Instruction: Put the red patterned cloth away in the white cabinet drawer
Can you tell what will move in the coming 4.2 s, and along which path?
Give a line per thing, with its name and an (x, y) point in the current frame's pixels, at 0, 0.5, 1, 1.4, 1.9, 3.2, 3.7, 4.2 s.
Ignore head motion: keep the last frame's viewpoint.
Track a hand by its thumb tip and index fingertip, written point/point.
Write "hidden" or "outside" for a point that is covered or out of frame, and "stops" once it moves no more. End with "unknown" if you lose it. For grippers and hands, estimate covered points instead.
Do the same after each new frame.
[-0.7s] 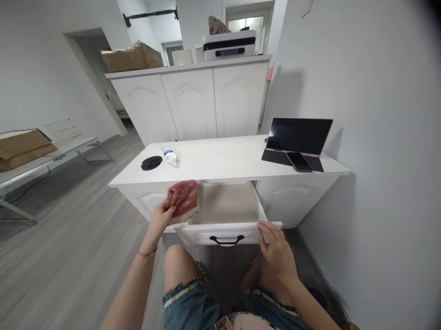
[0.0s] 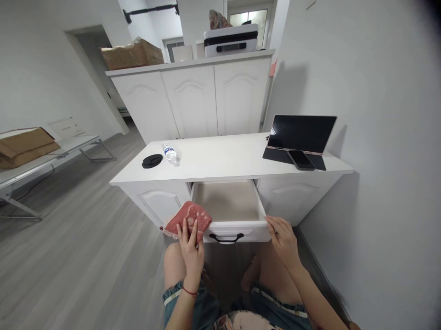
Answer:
red patterned cloth: (188, 218) (244, 219) (264, 223) (250, 231) (246, 241) (192, 232) (218, 227) (238, 234)
left hand: (199, 236)/(196, 220) (250, 238)/(257, 222) (266, 246)/(274, 235) (253, 250)/(258, 238) (243, 252)/(248, 243) (206, 242)/(195, 232) (224, 244)/(225, 228) (239, 250)/(245, 238)
right hand: (269, 227)/(265, 218) (288, 223)/(284, 215) (292, 225)/(289, 216) (264, 228)/(261, 217) (257, 226)/(255, 220) stops

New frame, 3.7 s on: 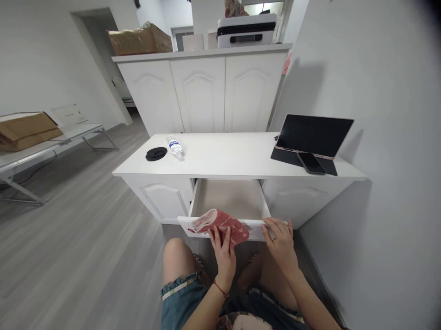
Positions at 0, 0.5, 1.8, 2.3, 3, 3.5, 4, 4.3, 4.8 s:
red patterned cloth: (222, 225) (241, 234) (203, 231) (218, 243) (225, 261) (226, 271) (226, 281) (223, 269) (209, 228)
white drawer with black handle: (229, 214) (229, 214) (229, 209) (228, 202) (226, 191) stops
left hand: (227, 243)/(229, 227) (241, 250)/(248, 239) (199, 243)/(204, 231) (216, 241)/(214, 234) (224, 260)/(222, 253) unknown
right hand: (263, 228)/(261, 221) (264, 228)/(262, 221) (233, 239)/(227, 233) (232, 222)/(226, 219) (229, 195)/(225, 195) (231, 195)/(226, 192) (238, 252)/(229, 248) (235, 243)/(229, 238) (235, 218)/(229, 209)

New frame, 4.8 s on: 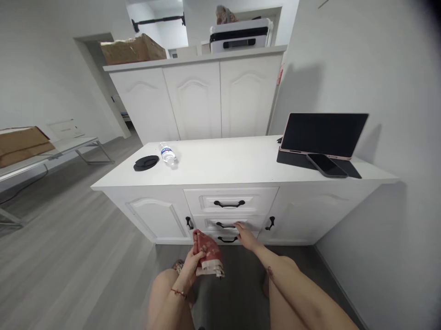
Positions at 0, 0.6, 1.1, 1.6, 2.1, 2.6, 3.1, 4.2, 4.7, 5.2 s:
red patterned cloth: (209, 253) (199, 249) (193, 250) (206, 240) (223, 243) (214, 231) (222, 224) (252, 249) (237, 254) (215, 241)
white drawer with black handle: (228, 224) (228, 230) (232, 247) stops
left hand: (208, 253)/(206, 241) (195, 248)/(195, 237) (192, 245)/(203, 239) (204, 232)/(202, 227) (238, 247)/(229, 241) (226, 242)/(217, 229) (234, 233)/(227, 220) (248, 255)/(257, 257) (232, 270)/(238, 268) (221, 257)/(218, 240)
right hand: (240, 236)/(233, 224) (233, 245)/(231, 243) (235, 276)/(233, 275) unknown

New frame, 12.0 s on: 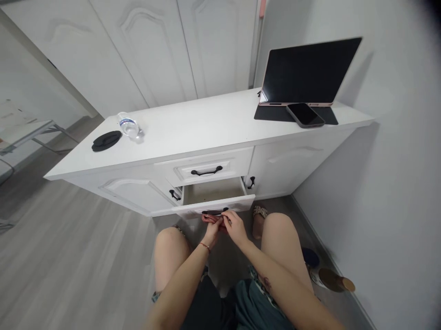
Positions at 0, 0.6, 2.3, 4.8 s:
red patterned cloth: (212, 218) (236, 210) (192, 241) (206, 235)
white drawer with black handle: (214, 199) (214, 199) (209, 196) (200, 195)
left hand: (223, 218)/(221, 218) (241, 205)/(238, 205) (193, 237)/(194, 233) (190, 247)/(176, 232)
right hand: (226, 217)/(220, 215) (254, 208)/(249, 206) (215, 204)/(213, 204) (221, 249)/(217, 232)

